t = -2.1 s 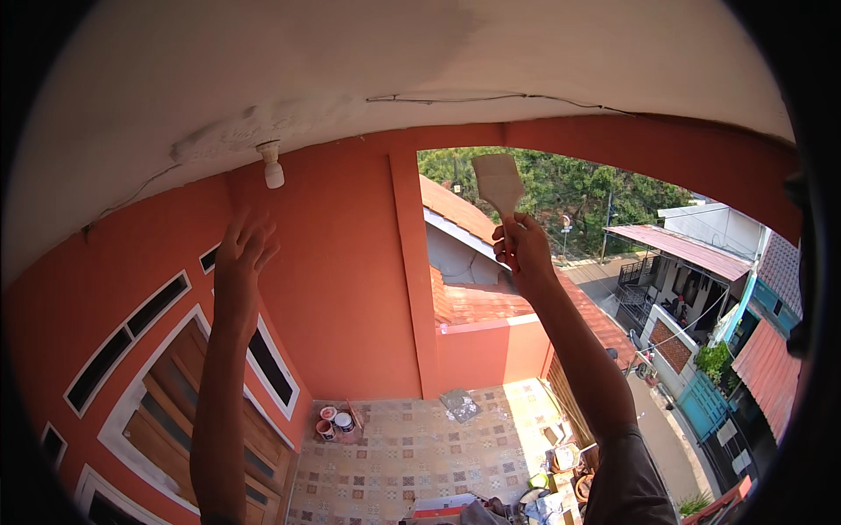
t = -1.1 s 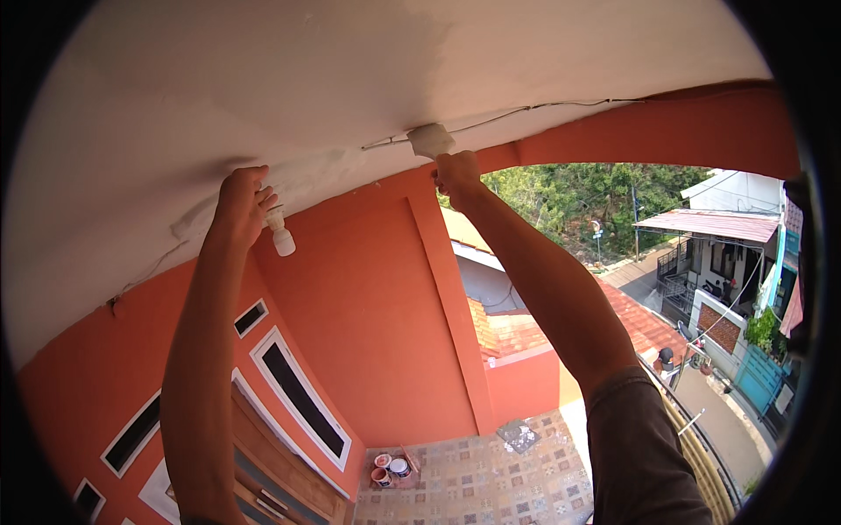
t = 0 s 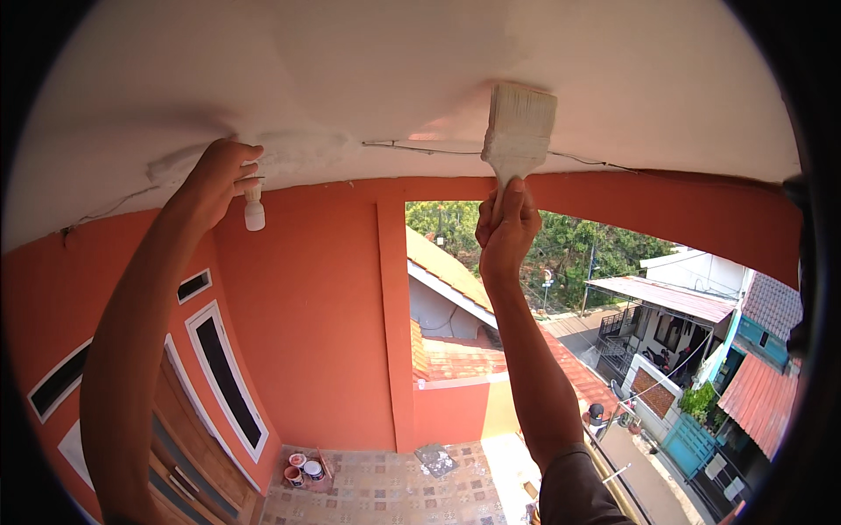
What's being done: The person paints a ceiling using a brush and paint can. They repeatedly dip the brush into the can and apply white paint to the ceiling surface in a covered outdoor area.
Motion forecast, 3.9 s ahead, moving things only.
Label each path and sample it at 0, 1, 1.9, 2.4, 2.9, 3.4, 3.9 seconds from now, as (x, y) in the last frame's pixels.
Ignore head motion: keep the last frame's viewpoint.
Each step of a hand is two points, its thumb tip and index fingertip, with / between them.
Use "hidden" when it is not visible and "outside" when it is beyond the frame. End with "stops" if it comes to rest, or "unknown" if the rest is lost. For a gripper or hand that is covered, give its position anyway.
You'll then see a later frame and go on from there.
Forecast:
wide paint brush: (515, 151) (462, 171) (454, 160) (421, 156) (421, 161) (493, 134) (566, 134)
left hand: (257, 146)/(242, 146) (252, 143)/(248, 146) (256, 148)/(252, 149) (254, 148)/(235, 158) (248, 149)/(238, 159) (251, 153)/(246, 137) (260, 163)/(252, 146)
right hand: (519, 179)/(494, 199) (466, 180)/(460, 200) (463, 189)/(451, 214) (425, 173)/(416, 194) (427, 173)/(422, 196) (514, 164)/(492, 200) (572, 181)/(551, 214)

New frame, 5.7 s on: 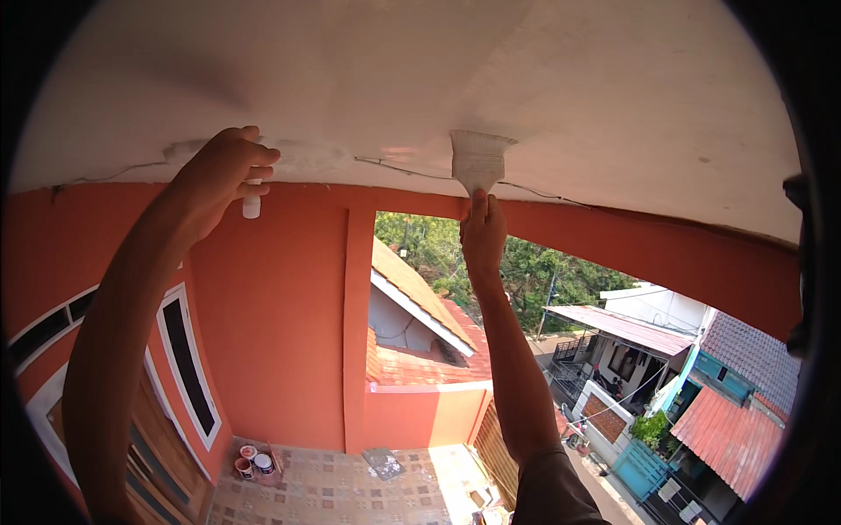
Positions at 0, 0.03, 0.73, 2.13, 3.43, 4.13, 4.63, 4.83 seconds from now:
wide paint brush: (478, 169) (474, 171) (558, 167) (486, 157) (447, 152) (443, 162) (522, 193) (515, 299)
left hand: (277, 150)/(250, 143) (276, 149)/(248, 142) (271, 118)/(245, 111) (264, 123)/(241, 113) (279, 136)/(256, 121) (277, 128)/(257, 111) (244, 166)/(232, 143) (248, 291)/(240, 228)
right hand: (481, 191)/(473, 214) (475, 192)/(466, 215) (570, 206)/(547, 234) (493, 186)/(499, 198) (444, 188)/(438, 207) (445, 178)/(430, 204) (522, 225)/(500, 260) (527, 330)/(512, 357)

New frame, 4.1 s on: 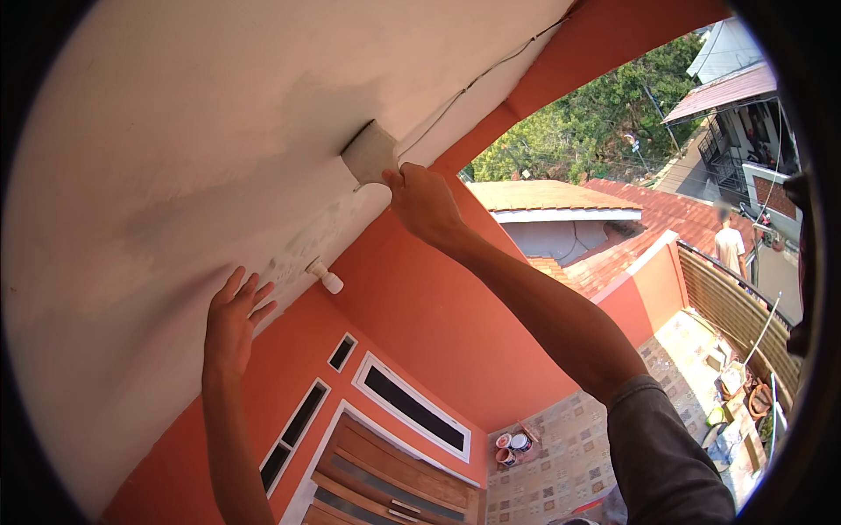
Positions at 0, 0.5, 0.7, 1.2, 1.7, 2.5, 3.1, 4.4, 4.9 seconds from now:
wide paint brush: (374, 160) (408, 140) (530, 220) (631, 420) (583, 459) (584, 466) outside outside outside
left hand: (248, 282)/(242, 271) (262, 311)/(254, 296) (324, 376)/(297, 340) (485, 505)/(489, 499) outside/(514, 521) (524, 524)/(533, 514) outside/(555, 524) outside outside/(561, 524)
right hand: (388, 169)/(405, 195) (438, 167)/(463, 210) (566, 246)/(574, 283) (639, 433)/(639, 453) (594, 473)/(595, 484) (609, 470)/(614, 466) outside/(586, 516) outside/(589, 522) outside

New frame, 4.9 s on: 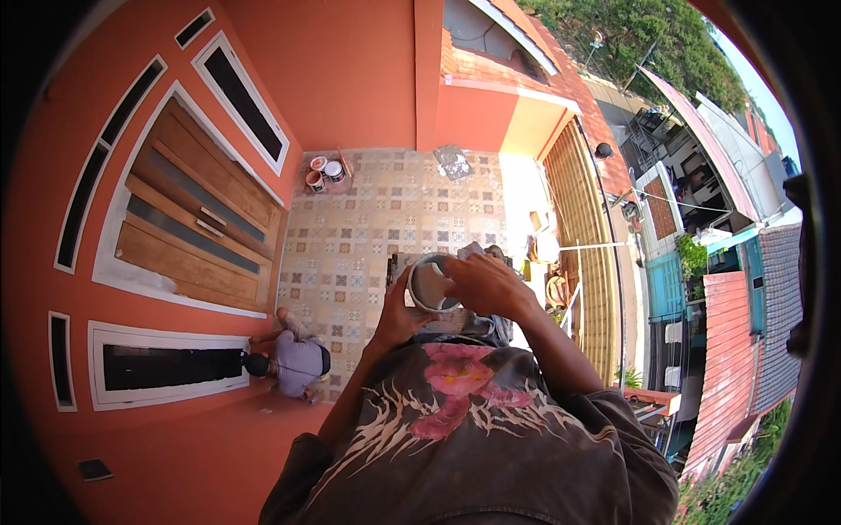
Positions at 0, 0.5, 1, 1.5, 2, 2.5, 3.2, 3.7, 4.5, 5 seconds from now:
wide paint brush: (435, 283) (441, 282) (434, 278) (445, 280) (469, 277) (487, 249) (497, 272) (549, 122) hidden hidden
left hand: (440, 321)/(414, 264) (440, 319)/(414, 266) (438, 321)/(414, 267) (438, 319)/(415, 267) (436, 320)/(414, 268) (438, 320)/(418, 268) (439, 322)/(418, 269) (396, 288)/(387, 251) unknown
right hand: (452, 290)/(459, 278) (466, 286)/(452, 275) (472, 286)/(448, 272) (487, 286)/(471, 269) (494, 273)/(499, 267) (522, 251)/(522, 246) (538, 273)/(526, 267) (582, 155)/(572, 154) outside unknown

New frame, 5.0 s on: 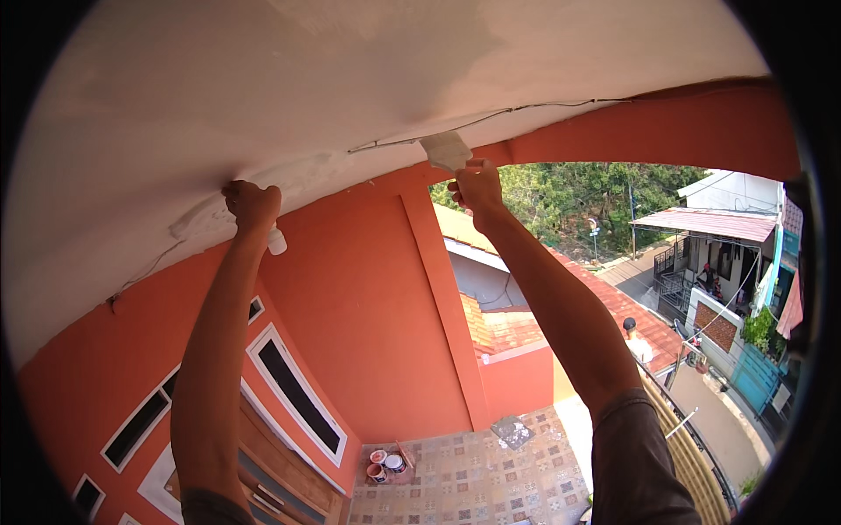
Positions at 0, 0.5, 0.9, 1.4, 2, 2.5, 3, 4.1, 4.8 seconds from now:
wide paint brush: (451, 155) (437, 144) (444, 132) (462, 140) (440, 130) (448, 144) (403, 139) (373, 119) (398, 143)
left hand: (269, 193)/(228, 183) (268, 197)/(228, 186) (245, 199)/(234, 202) (251, 200)/(242, 190) (251, 202)/(249, 196) (254, 204)/(246, 189) (256, 202)/(252, 188) (260, 205)/(257, 200) (265, 199)/(264, 193)
right hand: (457, 172)/(467, 164) (441, 158)/(452, 152) (450, 144)/(462, 136) (469, 157)/(481, 151) (443, 141)/(456, 134) (451, 154)/(464, 150) (405, 150)/(418, 144) (394, 143)/(411, 129) (404, 165)/(415, 155)

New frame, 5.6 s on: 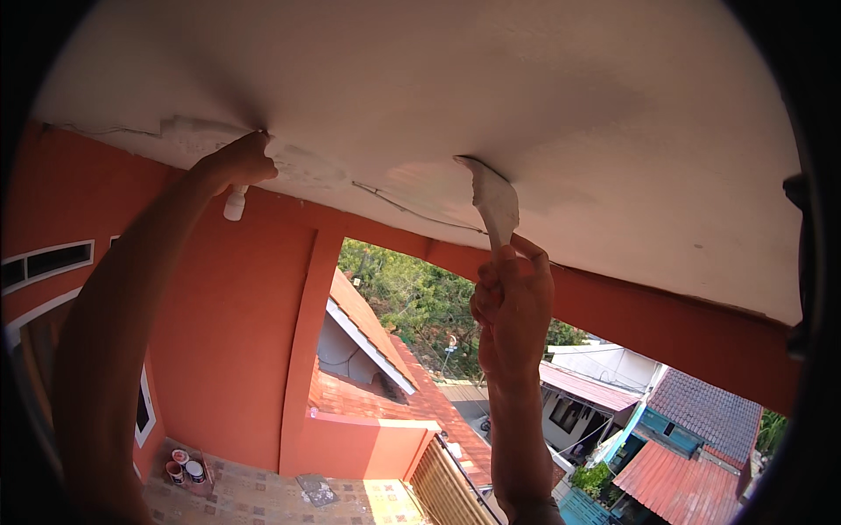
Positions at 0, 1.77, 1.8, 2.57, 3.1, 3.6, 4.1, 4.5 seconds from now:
wide paint brush: (497, 207) (605, 220) (591, 212) (634, 227) (482, 196) (510, 201) (459, 221) (542, 197)
left hand: (269, 172)/(264, 136) (335, 149)/(310, 137) (336, 148)/(311, 136) (309, 122)/(277, 121) (280, 165)/(262, 119) (270, 170)/(255, 122) (249, 172)/(237, 122) (258, 180)/(248, 135)
right hand: (507, 247)/(508, 240) (588, 276)/(564, 291) (576, 261)/(554, 277) (641, 280)/(598, 305) (473, 223)/(458, 247) (483, 250)/(488, 259) (458, 255)/(459, 260) (553, 255)/(519, 275)

